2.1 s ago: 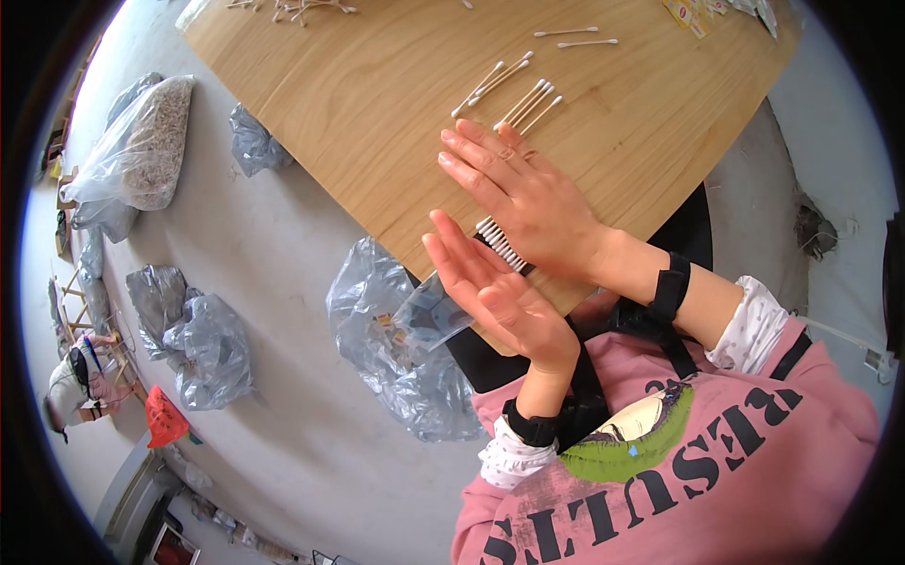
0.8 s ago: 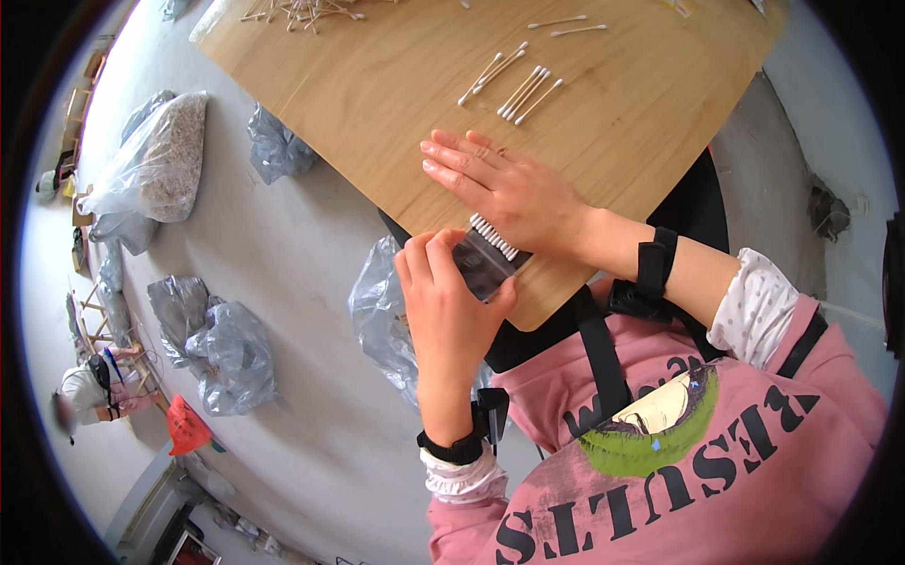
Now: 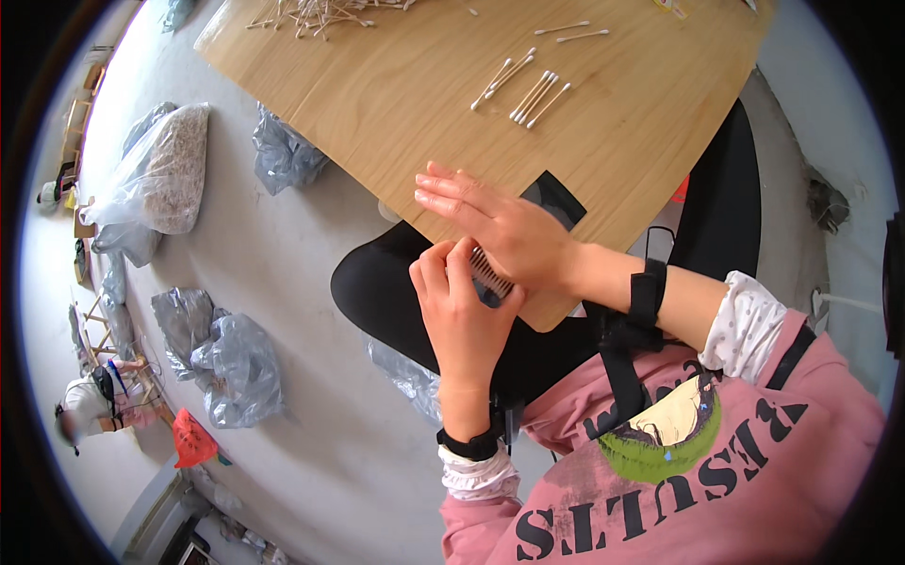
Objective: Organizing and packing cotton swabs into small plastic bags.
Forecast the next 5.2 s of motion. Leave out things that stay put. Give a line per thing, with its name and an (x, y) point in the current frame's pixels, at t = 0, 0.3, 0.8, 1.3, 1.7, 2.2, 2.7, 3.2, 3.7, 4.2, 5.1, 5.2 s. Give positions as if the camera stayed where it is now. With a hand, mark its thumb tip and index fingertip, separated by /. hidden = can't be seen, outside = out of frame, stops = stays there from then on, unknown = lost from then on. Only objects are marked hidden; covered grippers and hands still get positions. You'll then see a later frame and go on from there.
small clear plastic bag: (488, 282) (494, 272) (453, 285) (463, 275) (464, 285) (480, 274) (484, 270) (484, 269) (483, 268) (476, 271) stops
yellow paper label: hidden hidden outside (603, 150) (619, 224) (555, 233) (523, 224) (521, 227) (507, 238) (493, 257) (486, 267) (488, 267)
left hand: (510, 280)/(470, 244) (521, 278)/(451, 231) (565, 292)/(471, 246) (538, 280)/(469, 243) (639, 299)/(618, 230) (418, 274)/(418, 271) (423, 268)/(453, 286) (422, 267)/(447, 281) (422, 265)/(446, 279) (423, 265)/(450, 279) (442, 260)/(445, 283) (442, 260)/(445, 283)
right hand: (460, 235)/(418, 197) (495, 199)/(462, 154) (650, 30)/(644, 1) (641, 205)/(621, 166) (635, 235)/(656, 229) (569, 225)/(566, 217) (530, 217)/(536, 212) (526, 222)/(535, 207) (516, 229)/(523, 212) (505, 245)/(512, 231) (525, 228)/(481, 187) (527, 233)/(482, 189)

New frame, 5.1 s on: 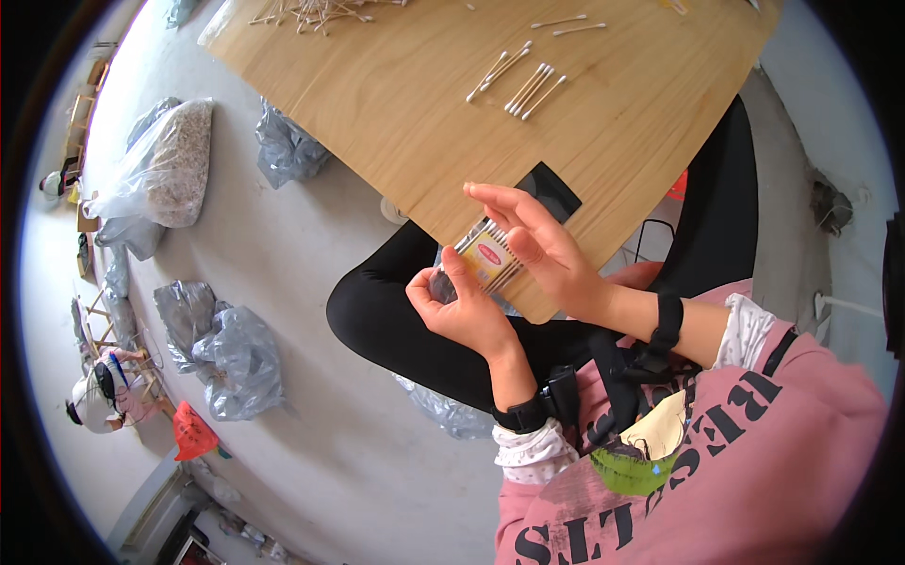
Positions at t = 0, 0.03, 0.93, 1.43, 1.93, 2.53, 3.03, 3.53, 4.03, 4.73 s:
small clear plastic bag: (474, 266) (476, 266) (492, 252) stops
bunch of cotton swabs: hidden hidden hidden outside (555, 53) (544, 78) (527, 114) (547, 111) (568, 137) hidden
left hand: (442, 248)/(446, 272) (442, 249)/(446, 273) (603, 139)/(517, 85) (601, 144)/(522, 106) (611, 173)/(546, 128) (468, 92)/(440, 87) (506, 79)/(495, 56) (530, 137)/(522, 110) (538, 141)/(535, 124) unknown
right hand: (525, 214)/(482, 175) (527, 218)/(483, 178) (574, 42)/(560, 29) outside (573, 68)/(566, 37) (577, 79)/(568, 67) (558, 114)/(547, 102) (580, 110)/(576, 95) (588, 74)/(588, 72) (622, 95)/(612, 83)

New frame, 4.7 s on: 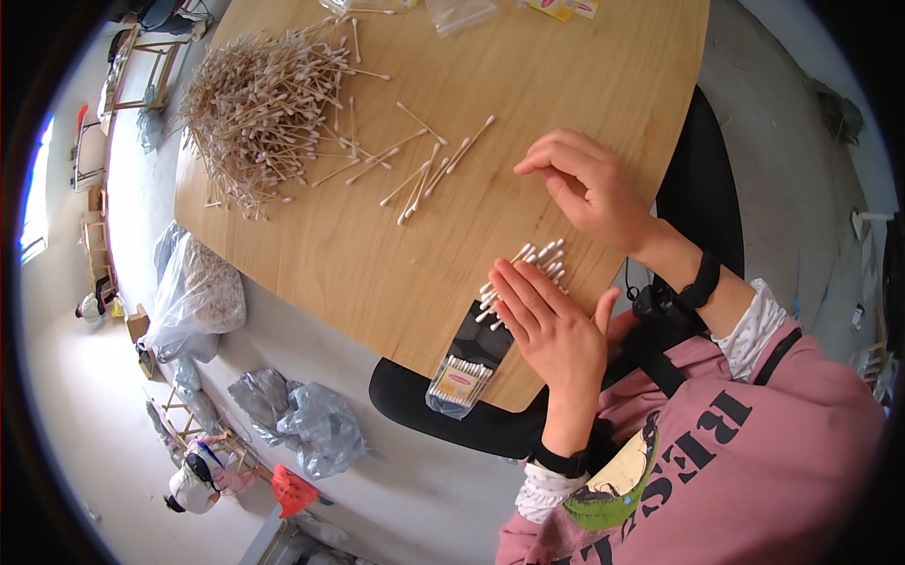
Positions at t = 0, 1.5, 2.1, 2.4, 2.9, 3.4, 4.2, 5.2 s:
bunch of cotton swabs: hidden (501, 247) (503, 251) (504, 246) (500, 262) (493, 274) (493, 274) (486, 271)
single cotton swab: hidden hidden hidden (507, 216) (561, 142) hidden hidden hidden
single cotton swab: hidden hidden hidden hidden (525, 194) (549, 212) (582, 240) hidden
right hand: (548, 172)/(530, 170) (537, 175)/(520, 173) (512, 212)/(514, 206) (527, 194)/(523, 192) (604, 146)/(593, 137) (479, 219)/(474, 216) (607, 219)/(607, 214) (520, 226)/(479, 190)

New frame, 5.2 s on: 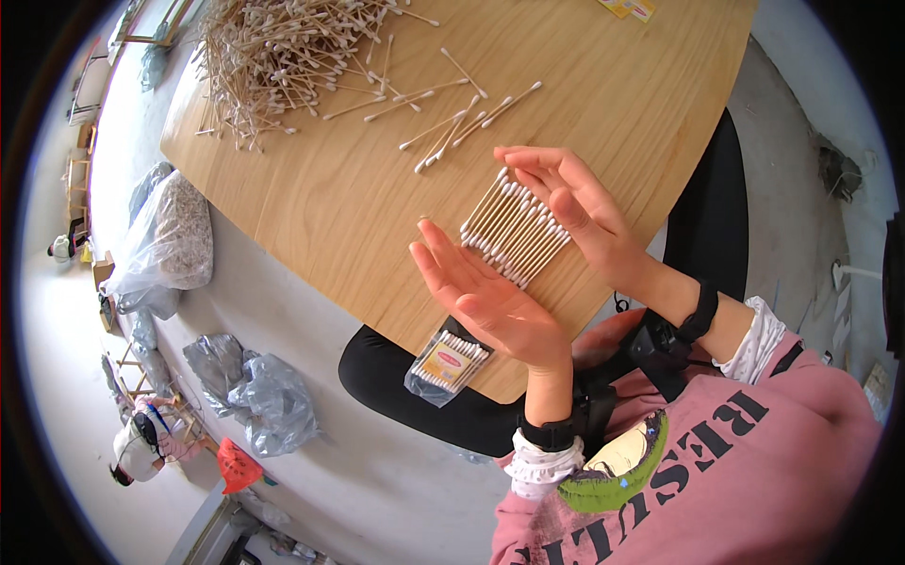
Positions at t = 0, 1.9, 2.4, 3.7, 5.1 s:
single cotton swab: hidden (551, 184) (755, 118) hidden hidden
right hand: (566, 185)/(515, 149) (588, 180)/(574, 163) (773, 133)/(773, 124) (571, 145)/(501, 120) (588, 225)/(584, 245)

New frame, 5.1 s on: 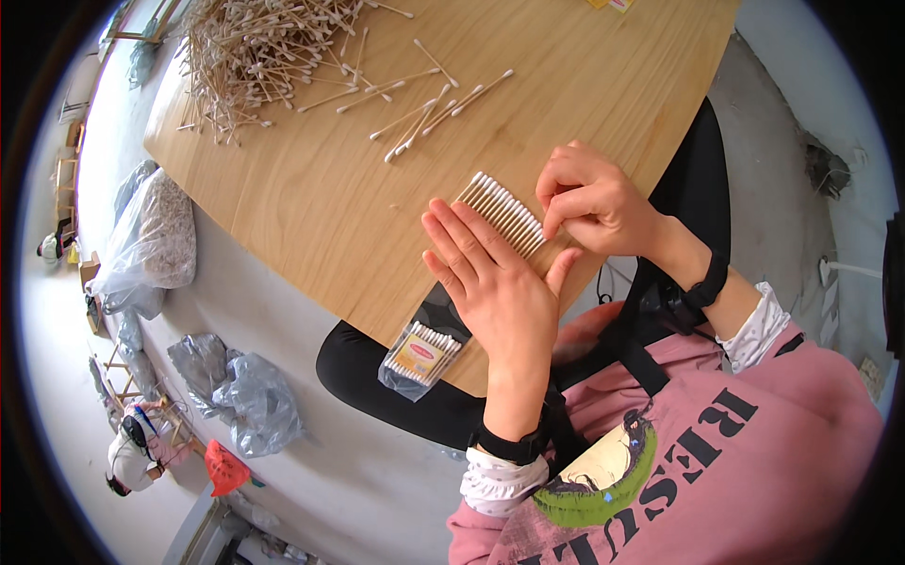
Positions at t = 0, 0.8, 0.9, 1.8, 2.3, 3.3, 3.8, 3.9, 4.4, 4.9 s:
bunch of cotton swabs: (499, 218) (501, 218) (500, 218) (501, 220) (508, 221) (517, 229) (518, 231) (518, 232) (519, 234) (516, 253)
small group of cotton swabs: hidden hidden hidden (484, 199) (484, 198) (480, 195) (480, 195) (480, 195) (480, 194) (460, 156)
right hand: (565, 214)/(560, 234) (563, 207)/(554, 224) (563, 211)/(555, 230) (558, 202)/(539, 216) (530, 190)/(527, 198) (538, 179)/(516, 194) (537, 179)/(512, 191) (537, 179)/(512, 191) (532, 186)/(518, 197) (501, 150)/(500, 139)

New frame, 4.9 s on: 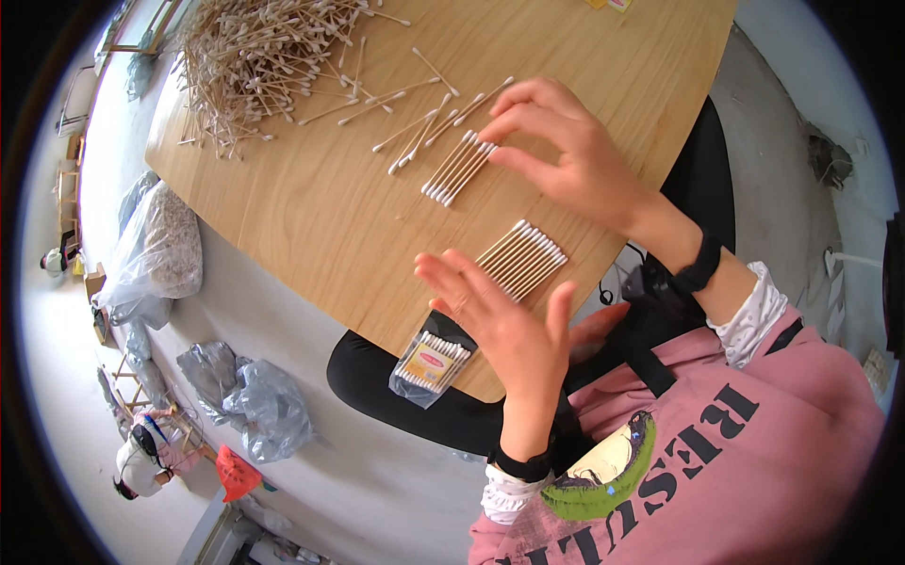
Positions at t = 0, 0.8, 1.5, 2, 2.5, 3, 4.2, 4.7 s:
small clear plastic bag: (428, 369) (428, 369) (428, 369) (428, 369) (434, 356) (437, 348) (435, 352) (401, 399)
row of cotton swabs: (433, 363) (433, 363) (433, 363) (433, 363) (451, 335) (454, 331) (445, 336) hidden
yellow paper label: (430, 363) (430, 363) (430, 363) (430, 363) (446, 341) (449, 337) (442, 340) hidden
bunch of cotton swabs: (519, 263) (505, 284) (483, 290) (469, 294) (457, 313) (456, 324) (447, 334) hidden
left hand: (569, 275)/(449, 248) (433, 386)/(393, 320) (417, 354)/(389, 287) (412, 354)/(384, 295) (386, 347)/(397, 350) (390, 337)/(428, 329) (385, 353)/(419, 356) (419, 281)/(363, 264)
right hand: (500, 160)/(499, 150) (479, 242)/(447, 196) (436, 272)/(398, 238) (433, 263)/(393, 234) (427, 279)/(384, 256) (429, 292)/(381, 272) (422, 353)/(391, 292) (481, 174)/(412, 132)

